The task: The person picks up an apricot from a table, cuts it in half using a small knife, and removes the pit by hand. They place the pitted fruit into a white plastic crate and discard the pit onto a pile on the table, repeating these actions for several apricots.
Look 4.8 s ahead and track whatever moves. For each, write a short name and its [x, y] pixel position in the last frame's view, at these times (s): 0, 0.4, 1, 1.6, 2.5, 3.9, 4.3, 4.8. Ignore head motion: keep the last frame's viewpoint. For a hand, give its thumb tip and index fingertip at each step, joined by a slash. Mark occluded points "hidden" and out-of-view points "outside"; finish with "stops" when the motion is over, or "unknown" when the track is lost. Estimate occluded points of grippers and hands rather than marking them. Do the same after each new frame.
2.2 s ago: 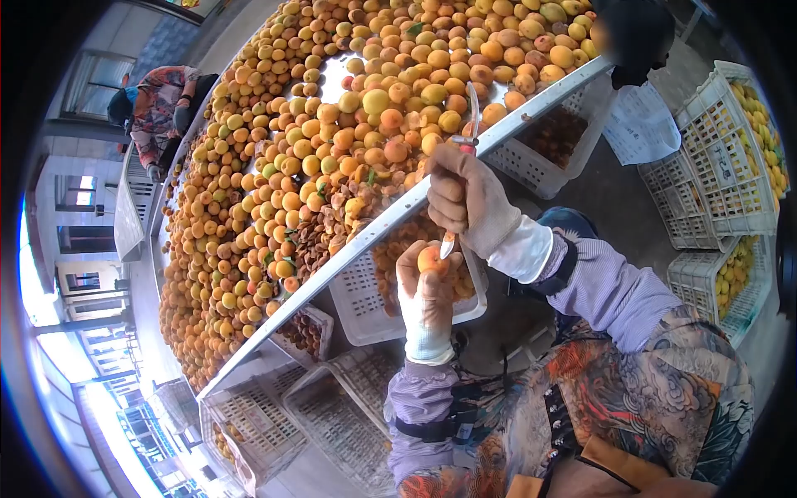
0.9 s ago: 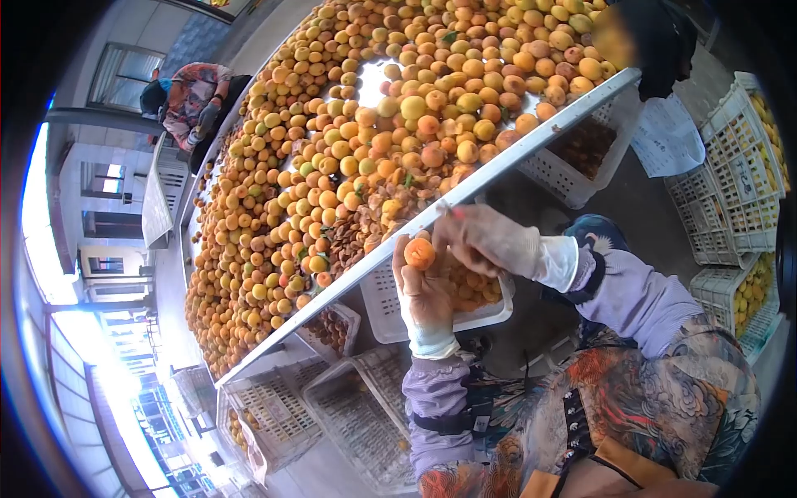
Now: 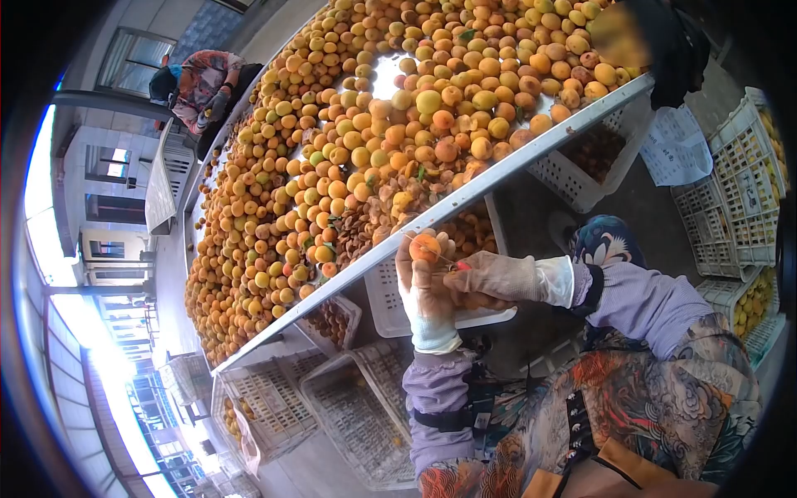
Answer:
red-handled curved knife: [462, 266] [459, 270] [458, 270] [457, 275] [452, 280] [436, 291] [444, 254] [477, 210]
orange apricot: [425, 248] [430, 250] [433, 247] [430, 253] [434, 260] [409, 271] [412, 285] [483, 296]
left hand: [418, 261]/[410, 235] [420, 259]/[425, 235] [421, 256]/[436, 240] [417, 257]/[434, 246] [413, 262]/[442, 259] [381, 284]/[405, 263] [374, 282]/[403, 262] [451, 265]/[493, 275]
right hand: [447, 278]/[468, 299] [444, 284]/[458, 300] [441, 278]/[462, 300] [440, 284]/[459, 301] [436, 289]/[455, 306] [430, 281]/[445, 308] [435, 257]/[442, 285] [458, 225]/[459, 243]

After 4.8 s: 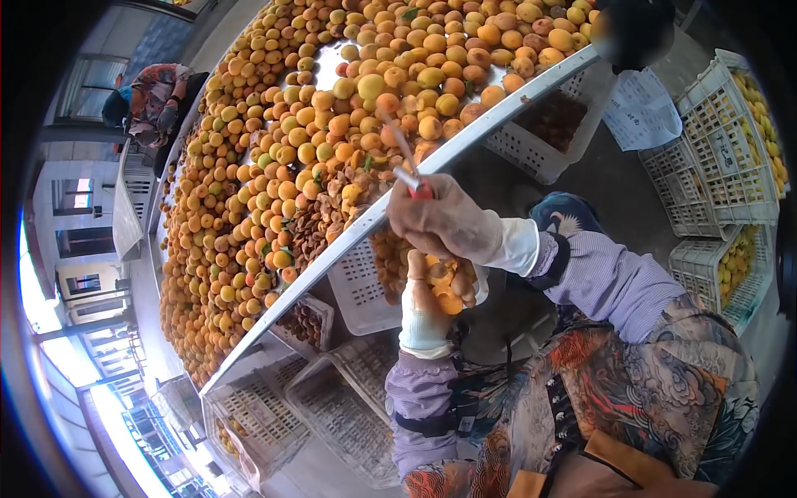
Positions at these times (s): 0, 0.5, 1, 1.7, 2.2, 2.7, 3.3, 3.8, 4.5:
red-handled curved knife: [421, 190] [410, 253] [439, 165] [421, 204] [430, 187] [436, 168] [442, 121] [425, 175] [426, 182]
orange apricot: [445, 281] [454, 300] [459, 284] [463, 287] [466, 291] [456, 284] [284, 217] [367, 267] hidden
left hand: [406, 252]/[453, 257] [426, 260]/[462, 262] [426, 246]/[470, 260] [438, 253]/[472, 259] [431, 249]/[471, 269] [421, 249]/[452, 266] [295, 197]/[299, 199] [377, 260]/[356, 246] [292, 182]/[276, 182]
right hand: [399, 210]/[405, 230] [393, 284]/[396, 282] [419, 173]/[429, 205] [404, 240]/[407, 250] [411, 204]/[423, 227] [410, 175]/[421, 201] [421, 130]/[425, 144] [417, 190]/[415, 183] [421, 191]/[407, 193]

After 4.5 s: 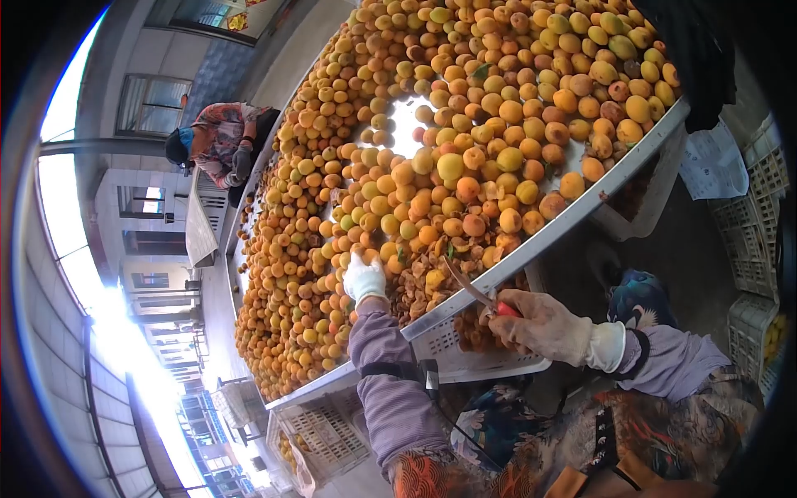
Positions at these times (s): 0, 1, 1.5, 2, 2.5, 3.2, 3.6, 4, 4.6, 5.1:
red-handled curved knife: [502, 309] [469, 376] [469, 404] [480, 412] [499, 395] [478, 389] [470, 391] [466, 384] [454, 380] [476, 366]
yellow-orange apricot: [369, 255] [427, 362] [432, 381] [442, 376] [445, 379] [448, 369] [445, 368] [443, 360] [440, 354] [416, 364]
left hand: [376, 255]/[360, 252] [424, 381]/[409, 341] [406, 398]/[420, 352] [415, 388]/[439, 352] [448, 396]/[444, 357] [434, 380]/[456, 351] [435, 377]/[460, 352] [435, 366]/[454, 347] [426, 357]/[445, 343] [425, 370]/[410, 347]
right hand: [497, 324]/[485, 313] [468, 380]/[469, 396] [465, 409]/[476, 419] [471, 408]/[474, 418] [477, 382]/[486, 404] [465, 387]/[471, 396] [458, 391]/[466, 402] [460, 380]/[478, 399] [453, 377]/[466, 399] [450, 355]/[461, 362]

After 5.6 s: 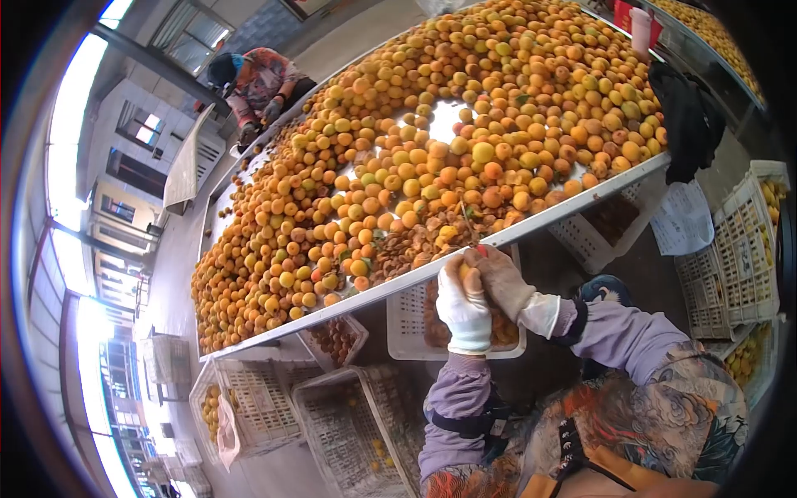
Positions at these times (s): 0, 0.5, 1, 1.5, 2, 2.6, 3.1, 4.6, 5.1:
red-handled curved knife: [481, 250] [488, 237] [475, 247] [475, 248] [468, 257] [458, 252] [454, 291] [457, 244] [481, 233]
yellow-orange apricot: [467, 273] [474, 267] [471, 272] hidden hidden hidden hidden [424, 310] [475, 309]
left hand: [475, 268]/[461, 258] [477, 262]/[466, 252] [451, 261]/[463, 259] [448, 262]/[464, 264] [452, 266]/[476, 268] [435, 267]/[449, 259] [453, 283]/[477, 280] [392, 304]/[428, 294] [440, 287]/[479, 288]
right hand: [469, 253]/[465, 257] [475, 242]/[475, 243] [462, 254]/[465, 254] [463, 257]/[465, 253] [459, 270]/[459, 262] [447, 260]/[449, 259] [449, 300]/[450, 294] [442, 258]/[440, 267] [465, 241]/[476, 269]

